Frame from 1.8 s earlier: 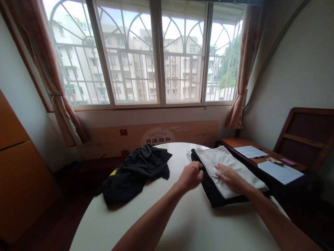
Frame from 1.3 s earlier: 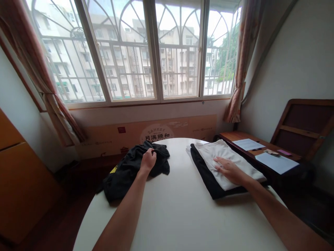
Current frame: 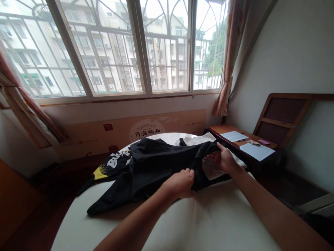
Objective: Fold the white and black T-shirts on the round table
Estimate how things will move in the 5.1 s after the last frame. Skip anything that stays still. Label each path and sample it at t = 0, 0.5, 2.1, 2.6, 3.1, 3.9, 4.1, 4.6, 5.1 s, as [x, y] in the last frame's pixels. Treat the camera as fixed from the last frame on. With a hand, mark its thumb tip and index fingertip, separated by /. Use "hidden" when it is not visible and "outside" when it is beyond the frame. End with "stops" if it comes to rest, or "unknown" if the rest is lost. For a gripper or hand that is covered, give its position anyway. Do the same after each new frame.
black Nike T-shirt: [156, 169] [157, 169] [168, 174] [192, 207] [168, 191] [164, 159] [166, 169] [166, 167] [167, 160]
left hand: [193, 197]/[193, 180] [187, 196]/[183, 194] unknown
right hand: [217, 141]/[207, 147] [213, 150]/[212, 137] [216, 187]/[207, 178] [226, 154]/[216, 148] [203, 155]/[204, 157] [200, 129]/[202, 127] [191, 134]/[192, 128] [188, 179]/[180, 178] [197, 157]/[198, 156]

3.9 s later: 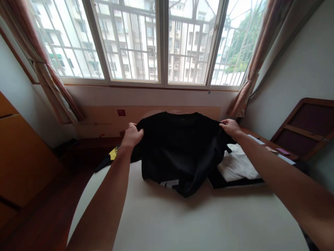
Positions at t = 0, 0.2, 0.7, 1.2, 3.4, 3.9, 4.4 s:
black Nike T-shirt: [180, 150] [181, 161] [182, 158] [184, 151] [192, 193] [189, 192] [188, 193]
left hand: [143, 131]/[137, 127] [156, 143]/[154, 137] [167, 151]/[164, 142] [185, 175]/[187, 166] [151, 144]/[148, 141] unknown
right hand: [219, 125]/[220, 124] [209, 129]/[210, 123] [203, 175]/[195, 172] [215, 154]/[217, 153] [226, 149]/[224, 150] [222, 153]/[220, 145] [234, 148]/[235, 142]

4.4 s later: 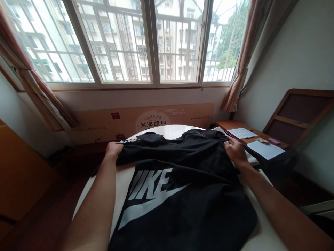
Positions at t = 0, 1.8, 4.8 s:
left hand: [124, 146]/[123, 145] [157, 139]/[156, 138] unknown
right hand: [225, 142]/[226, 136] [196, 134]/[194, 130] [211, 138]/[213, 136]

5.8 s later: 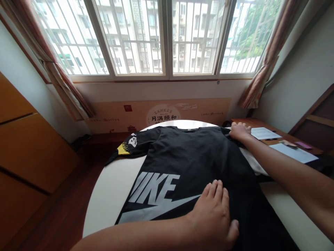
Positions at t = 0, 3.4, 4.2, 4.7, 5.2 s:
black Nike T-shirt: [196, 180] [182, 191] [181, 180] [177, 177] [184, 170]
right hand: [228, 130]/[232, 126] [191, 140]/[188, 137] [190, 188]/[189, 166] [189, 194]/[188, 168] [185, 210]/[186, 174]

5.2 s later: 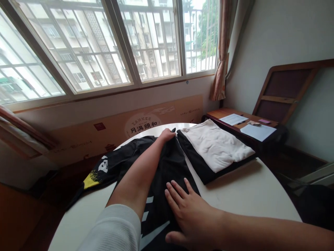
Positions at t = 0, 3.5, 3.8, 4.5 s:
black Nike T-shirt: [164, 185] [160, 203] [155, 198] [152, 195]
left hand: [177, 133]/[174, 133] [136, 143]/[130, 139] [116, 161]/[108, 163] [129, 125]/[126, 126]

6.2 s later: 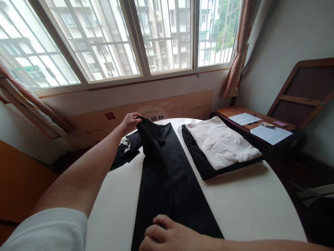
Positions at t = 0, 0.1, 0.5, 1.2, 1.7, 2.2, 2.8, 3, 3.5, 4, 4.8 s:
black Nike T-shirt: [167, 187] [167, 188] [167, 192] [168, 195] [170, 191] [171, 187] [172, 188] [173, 187] [156, 193] [153, 194] [153, 186]
left hand: [142, 120]/[142, 119] [142, 119]/[142, 117] [142, 128]/[142, 128] [140, 152]/[134, 152] [147, 172]/[143, 173] [139, 176]/[138, 182] [139, 175]/[139, 177] [140, 177]/[137, 179] [138, 175]/[135, 174] [130, 170]/[129, 172] [178, 193]/[176, 178]

